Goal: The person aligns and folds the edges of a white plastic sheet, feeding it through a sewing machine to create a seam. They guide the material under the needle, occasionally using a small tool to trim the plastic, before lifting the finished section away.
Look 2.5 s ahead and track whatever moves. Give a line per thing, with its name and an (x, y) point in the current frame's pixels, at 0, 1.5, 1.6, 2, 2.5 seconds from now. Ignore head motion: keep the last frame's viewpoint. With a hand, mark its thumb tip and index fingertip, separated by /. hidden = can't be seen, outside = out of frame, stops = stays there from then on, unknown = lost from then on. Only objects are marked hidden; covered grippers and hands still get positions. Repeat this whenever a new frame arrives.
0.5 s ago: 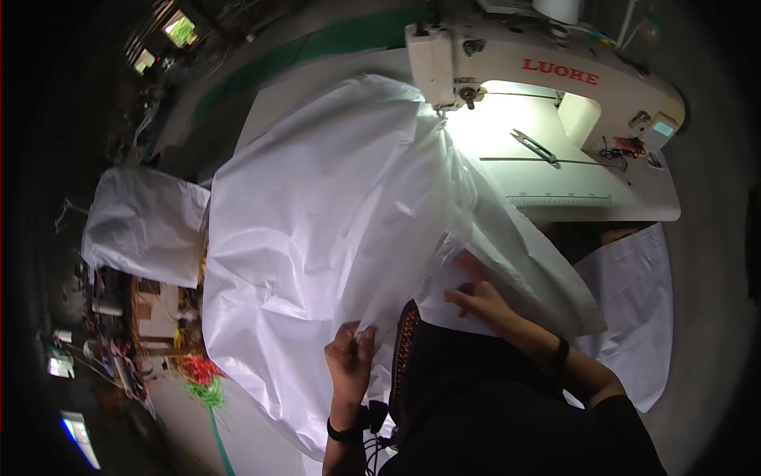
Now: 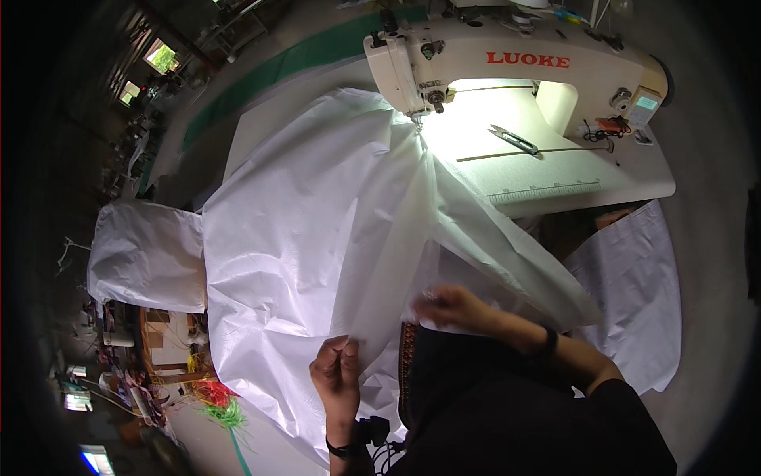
left hand: (350, 342)/(353, 342) (434, 359)/(433, 359) (436, 358)/(436, 357) (459, 358)/(459, 357) (442, 368)/(439, 353)
right hand: (428, 315)/(425, 316) (484, 392)/(478, 375) (502, 369)/(504, 350) (513, 387)/(511, 383) (509, 264)/(499, 250)

